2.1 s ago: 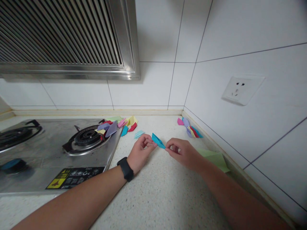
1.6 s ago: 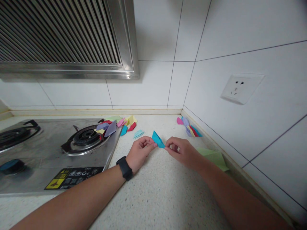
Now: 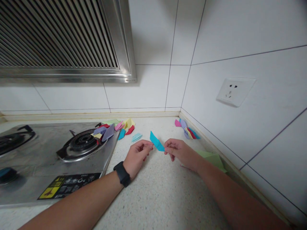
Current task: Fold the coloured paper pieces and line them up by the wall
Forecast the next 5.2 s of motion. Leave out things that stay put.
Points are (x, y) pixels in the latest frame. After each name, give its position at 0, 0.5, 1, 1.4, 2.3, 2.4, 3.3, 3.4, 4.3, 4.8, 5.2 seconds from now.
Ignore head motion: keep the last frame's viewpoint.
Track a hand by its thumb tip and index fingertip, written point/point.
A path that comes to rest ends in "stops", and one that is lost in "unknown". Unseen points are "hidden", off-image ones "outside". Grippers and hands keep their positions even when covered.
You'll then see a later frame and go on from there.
blue folded paper boat: (157, 142) (156, 143) (154, 145) (154, 142) (181, 132) (182, 132) (182, 133) (181, 133) (181, 134) (181, 133) (185, 132)
left hand: (153, 145)/(153, 146) (154, 144)/(152, 146) (151, 146)/(148, 150) (150, 143)/(149, 147) (154, 147)/(153, 149) (154, 147)/(154, 150) (155, 148)/(155, 151) (155, 148)/(155, 151) stops
right hand: (165, 150)/(165, 150) (166, 150)/(165, 151) (165, 152)/(164, 152) (167, 153)/(162, 153) (181, 145)/(184, 143) (181, 145)/(185, 143) (181, 145)/(186, 143) (181, 145)/(185, 143) (181, 147)/(186, 148) (181, 147)/(185, 146) (183, 145)/(186, 143)

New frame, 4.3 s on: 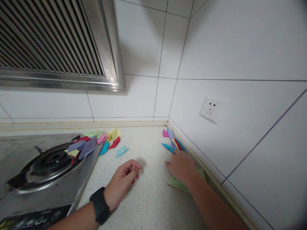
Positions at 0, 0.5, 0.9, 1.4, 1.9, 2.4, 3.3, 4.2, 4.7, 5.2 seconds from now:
left hand: (140, 168)/(141, 170) (140, 168)/(141, 170) (141, 169)/(142, 171) (141, 170)/(142, 171) (142, 170)/(143, 171) (142, 170)/(142, 173) (142, 171)/(143, 173) (142, 173)/(144, 175) stops
right hand: (168, 161)/(173, 161) (168, 161)/(172, 159) (169, 159)/(172, 157) (169, 159)/(172, 156) (169, 160)/(172, 156) (169, 161)/(172, 155) (163, 162)/(161, 156) (171, 159)/(173, 157) (173, 160)/(173, 157) (174, 160)/(174, 157)

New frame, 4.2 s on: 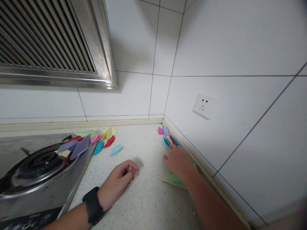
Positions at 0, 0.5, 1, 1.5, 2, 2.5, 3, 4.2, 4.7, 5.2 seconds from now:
left hand: (136, 170)/(138, 172) (137, 170)/(138, 173) (137, 171)/(138, 173) (137, 170)/(138, 172) (137, 170)/(138, 173) (135, 177)/(139, 177) (141, 193)/(140, 190) (132, 188)/(128, 187) stops
right hand: (166, 156)/(168, 153) (167, 156)/(168, 153) (168, 156)/(169, 153) (168, 158)/(168, 153) (167, 157)/(169, 154) (147, 173)/(142, 167) (143, 172)/(133, 172) (133, 174)/(128, 177) (133, 181)/(131, 183) (134, 180)/(132, 183)

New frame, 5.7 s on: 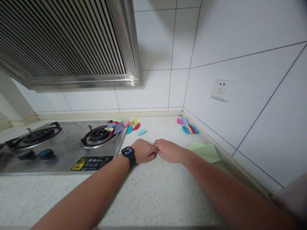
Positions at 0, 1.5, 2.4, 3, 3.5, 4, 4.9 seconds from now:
left hand: (155, 153)/(153, 153) (156, 153)/(153, 152) (130, 130)/(132, 129) (107, 131)/(110, 122) (105, 130)/(111, 121) (133, 129)/(135, 124) (138, 132)/(139, 126)
right hand: (157, 150)/(156, 153) (159, 151)/(156, 152) (159, 151)/(151, 144) (159, 151)/(151, 148) stops

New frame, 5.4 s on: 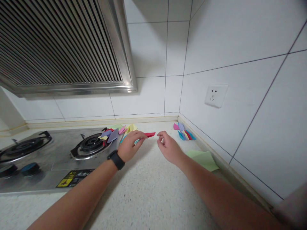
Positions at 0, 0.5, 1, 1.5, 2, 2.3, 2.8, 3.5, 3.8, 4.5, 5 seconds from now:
red folded paper boat: (149, 135) (151, 142) (149, 143) (149, 145) (150, 147) (148, 145) (150, 148) (146, 150) (146, 149) (146, 145) (146, 145)
left hand: (144, 140)/(148, 139) (144, 149)/(149, 148) (142, 148)/(147, 141) (143, 148)/(144, 146) (144, 149)/(145, 147) (143, 148)/(143, 143) (141, 149)/(143, 148) (145, 152)/(147, 148) (144, 149)/(145, 149) (145, 146)/(146, 147) (145, 145)/(145, 146)
right hand: (159, 142)/(157, 136) (157, 142)/(154, 138) (156, 141)/(156, 142) (157, 142)/(156, 143) (158, 144)/(160, 150) (158, 142)/(160, 148) (159, 146)/(159, 148) (157, 150)/(157, 154) (154, 147)/(154, 147) (150, 147)/(150, 147) (150, 147)/(150, 147)

